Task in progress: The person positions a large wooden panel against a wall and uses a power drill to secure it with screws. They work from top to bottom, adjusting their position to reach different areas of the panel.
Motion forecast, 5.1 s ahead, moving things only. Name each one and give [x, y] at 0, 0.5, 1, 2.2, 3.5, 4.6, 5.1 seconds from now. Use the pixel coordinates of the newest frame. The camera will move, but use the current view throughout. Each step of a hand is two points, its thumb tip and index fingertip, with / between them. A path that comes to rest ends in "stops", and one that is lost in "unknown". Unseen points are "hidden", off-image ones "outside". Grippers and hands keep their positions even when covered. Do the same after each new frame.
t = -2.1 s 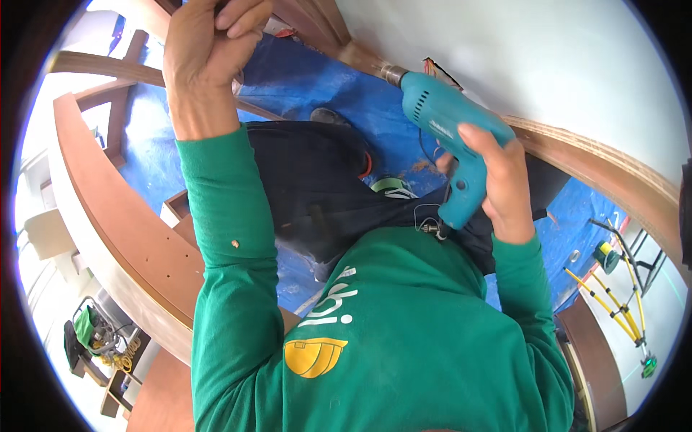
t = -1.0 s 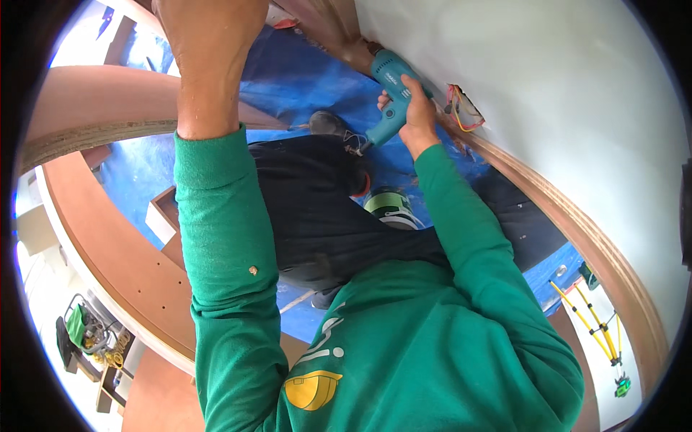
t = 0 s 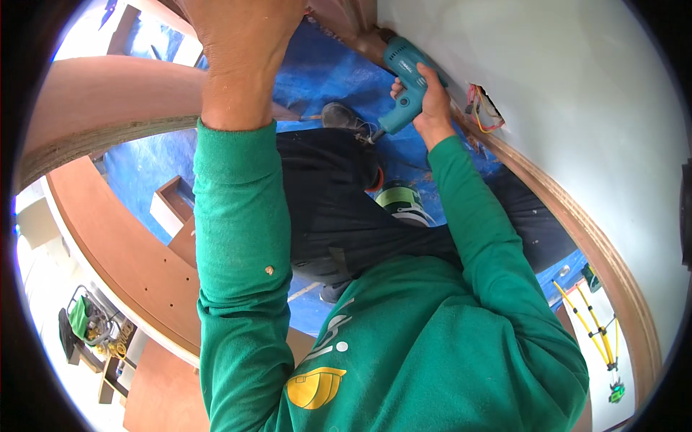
teal power drill: [410, 73] [410, 73] [405, 71] [414, 76] [412, 74] [465, 148] [435, 132]
left hand: outside outside outside outside outside [362, 42]/[379, 45] [351, 46]/[360, 41]
right hand: [421, 65]/[406, 70] [423, 65]/[404, 70] [409, 66]/[409, 69] [431, 68]/[407, 72] [421, 65]/[409, 70] [499, 177]/[463, 138] [467, 146]/[435, 123]

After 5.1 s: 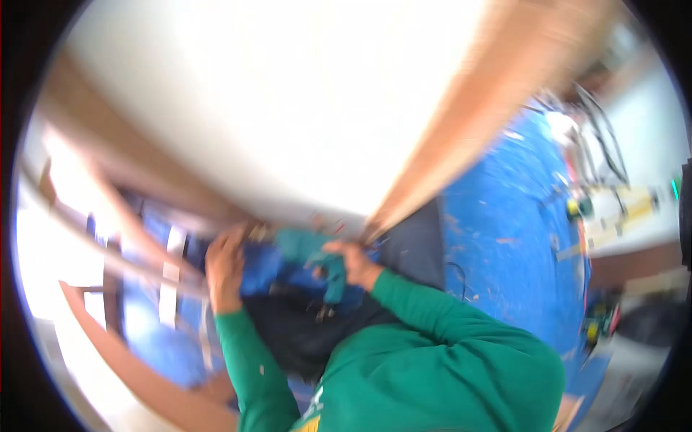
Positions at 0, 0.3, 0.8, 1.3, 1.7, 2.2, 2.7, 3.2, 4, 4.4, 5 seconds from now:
teal power drill: [309, 252] [314, 248] [329, 243] [323, 242] [316, 250] [317, 254] [323, 246] [330, 243] [320, 248] [302, 246] [296, 235]
left hand: [239, 232]/[244, 229] [236, 224]/[242, 222] [231, 217]/[240, 216] [296, 229]/[310, 253] [293, 234]/[312, 244] [295, 238]/[313, 248] [306, 236]/[322, 247] [322, 255]/[318, 250] [161, 156]/[124, 179] [180, 148]/[137, 167] [177, 144]/[130, 168]
right hand: [327, 245]/[310, 248] [327, 243]/[312, 248] [346, 242]/[333, 242] [330, 244]/[325, 241] [313, 264]/[319, 248] [316, 273]/[322, 256] [325, 264]/[327, 251] [325, 265]/[323, 257] [326, 263]/[330, 248] [302, 242]/[309, 246] [295, 227]/[299, 233]

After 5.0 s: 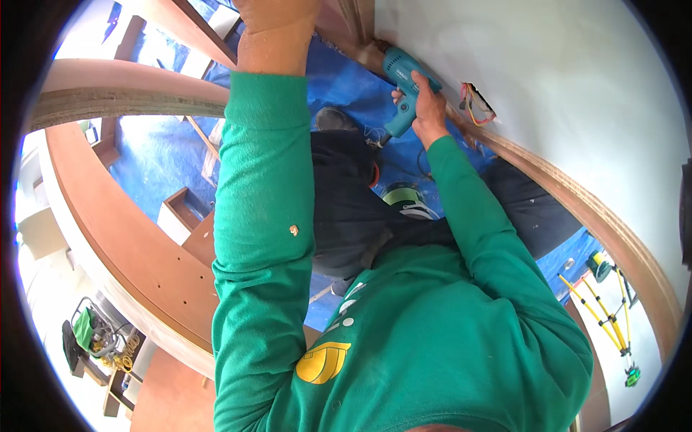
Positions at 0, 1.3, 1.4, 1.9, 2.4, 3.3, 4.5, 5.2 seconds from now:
teal power drill: [407, 80] [420, 175] [418, 178] [418, 178] [423, 184] [415, 188] stops
right hand: [415, 72]/[409, 77] [425, 198]/[424, 164] [422, 200]/[420, 168] [428, 197]/[424, 174] [426, 201]/[424, 178] [422, 203]/[420, 178] [423, 206]/[415, 181] [422, 204]/[414, 181]

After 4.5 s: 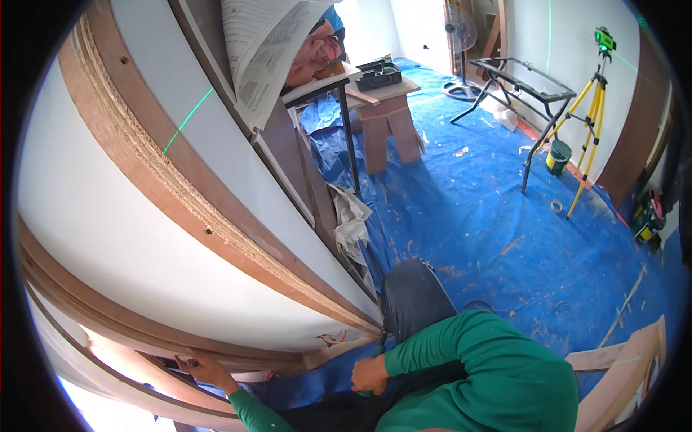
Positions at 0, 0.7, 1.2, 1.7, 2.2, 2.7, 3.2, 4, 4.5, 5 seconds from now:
teal power drill: [370, 389] [369, 389] [366, 388] [368, 390] [372, 386] [330, 367] [320, 359] [319, 353] stops
left hand: [187, 350]/[173, 357] [186, 350]/[173, 358] [186, 348]/[176, 356] [186, 349]/[173, 357] [189, 346]/[178, 352] [186, 329]/[165, 344] [187, 330]/[170, 347] [192, 328]/[172, 344] [189, 330]/[170, 347] [190, 329]/[167, 346]
right hand: [380, 389]/[363, 386] [380, 389]/[363, 386] [378, 387]/[364, 383] [380, 389]/[362, 385] [381, 386]/[366, 382] [337, 374]/[334, 356] [314, 353]/[321, 354] [313, 346]/[320, 348] stops

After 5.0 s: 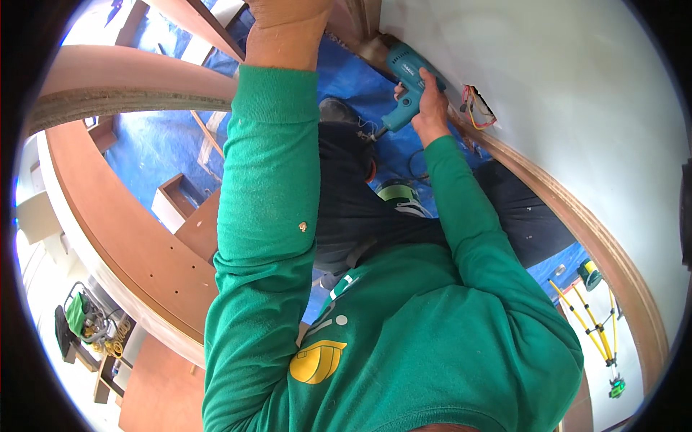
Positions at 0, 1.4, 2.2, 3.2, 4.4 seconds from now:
right hand: [424, 69]/[411, 73] [424, 74]/[407, 75] [410, 73]/[410, 73] [417, 70]/[405, 75] [427, 74]/[406, 78]

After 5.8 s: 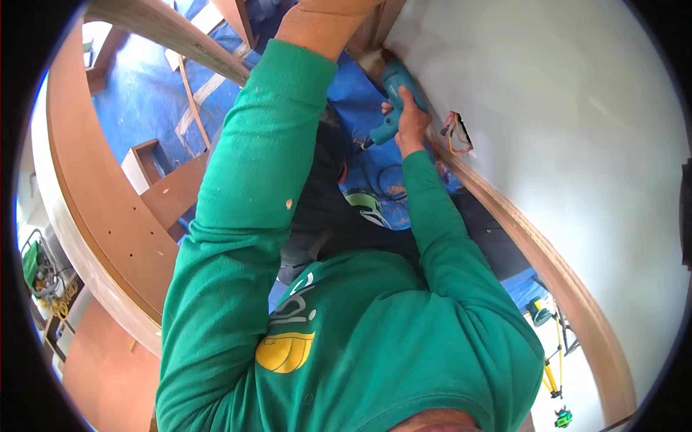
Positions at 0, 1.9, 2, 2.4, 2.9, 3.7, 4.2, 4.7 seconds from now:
teal power drill: [399, 91] [441, 145] [438, 153] [426, 140] [430, 137] [434, 144] [436, 144] [426, 150]
right hand: [403, 89]/[401, 92] [442, 151]/[436, 148] [439, 142]/[428, 142] [430, 134]/[421, 136] [434, 132]/[425, 137] [441, 136]/[429, 139] [446, 137]/[437, 138] [428, 148]/[427, 146]

